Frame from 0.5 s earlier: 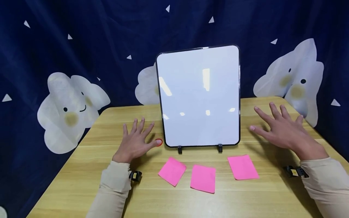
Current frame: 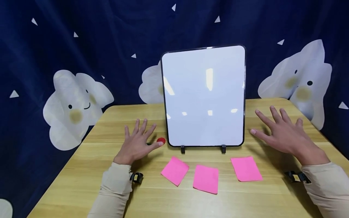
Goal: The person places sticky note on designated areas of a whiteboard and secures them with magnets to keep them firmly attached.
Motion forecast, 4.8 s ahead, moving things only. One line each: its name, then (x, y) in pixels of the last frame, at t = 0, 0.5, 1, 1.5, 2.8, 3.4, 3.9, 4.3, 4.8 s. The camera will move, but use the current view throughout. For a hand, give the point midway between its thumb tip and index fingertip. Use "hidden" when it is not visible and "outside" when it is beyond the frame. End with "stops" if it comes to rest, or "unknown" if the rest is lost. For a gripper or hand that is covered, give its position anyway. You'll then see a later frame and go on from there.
left hand: (157, 135) (159, 135) (158, 136) (159, 138) (154, 143) (151, 144) (150, 146) (149, 146) (147, 147)

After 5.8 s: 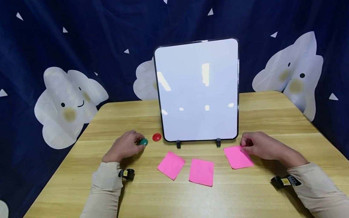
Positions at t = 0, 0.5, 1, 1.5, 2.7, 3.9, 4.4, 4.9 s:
pink sticky note: (239, 157) (238, 156) (235, 154) (234, 154) (233, 150) (228, 132) (230, 124) (228, 117)
green round magnet: (143, 142) (143, 142) (143, 141) (144, 140) (145, 138) (145, 136) (146, 134) (148, 133)
left hand: (142, 144) (142, 144) (142, 144) (142, 143) (143, 140) (144, 139) (146, 137) (148, 136)
right hand: (242, 149) (242, 147) (241, 146) (239, 147) (236, 141) (232, 125) (234, 116) (234, 110)

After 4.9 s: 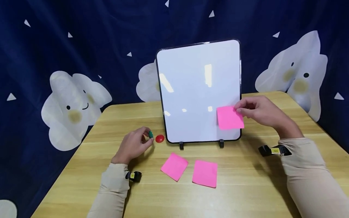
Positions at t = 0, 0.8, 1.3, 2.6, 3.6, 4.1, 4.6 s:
pink sticky note: (230, 118) (229, 109) (231, 105) (230, 100) stops
green round magnet: (151, 134) (151, 133) (152, 133) (162, 128) (179, 118) (182, 115) (187, 112)
left hand: (150, 137) (151, 134) (152, 135) (162, 131) (178, 120) (182, 117) (187, 114)
right hand: (236, 111) (237, 103) (238, 100) (238, 93) stops

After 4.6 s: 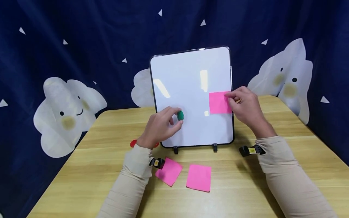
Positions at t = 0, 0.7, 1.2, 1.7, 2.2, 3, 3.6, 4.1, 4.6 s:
green round magnet: (180, 116) (185, 111) (191, 107) (197, 103) (205, 99) (218, 95) (222, 94) stops
left hand: (180, 117) (186, 112) (191, 107) (198, 103) (205, 98) (217, 94) (221, 94) stops

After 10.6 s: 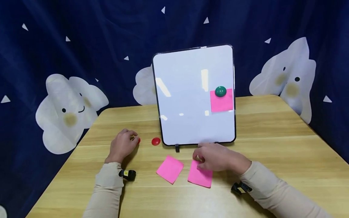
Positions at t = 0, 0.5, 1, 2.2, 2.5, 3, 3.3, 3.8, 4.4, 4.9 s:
pink sticky note: (201, 174) (200, 172) (201, 171) (200, 171) (200, 171) (199, 168) (198, 167) (199, 166) (196, 162) (196, 159)
right hand: (195, 165) (196, 164) (197, 163) (198, 163) (199, 163) (199, 161) (199, 160) (197, 158) (197, 157) (199, 154)

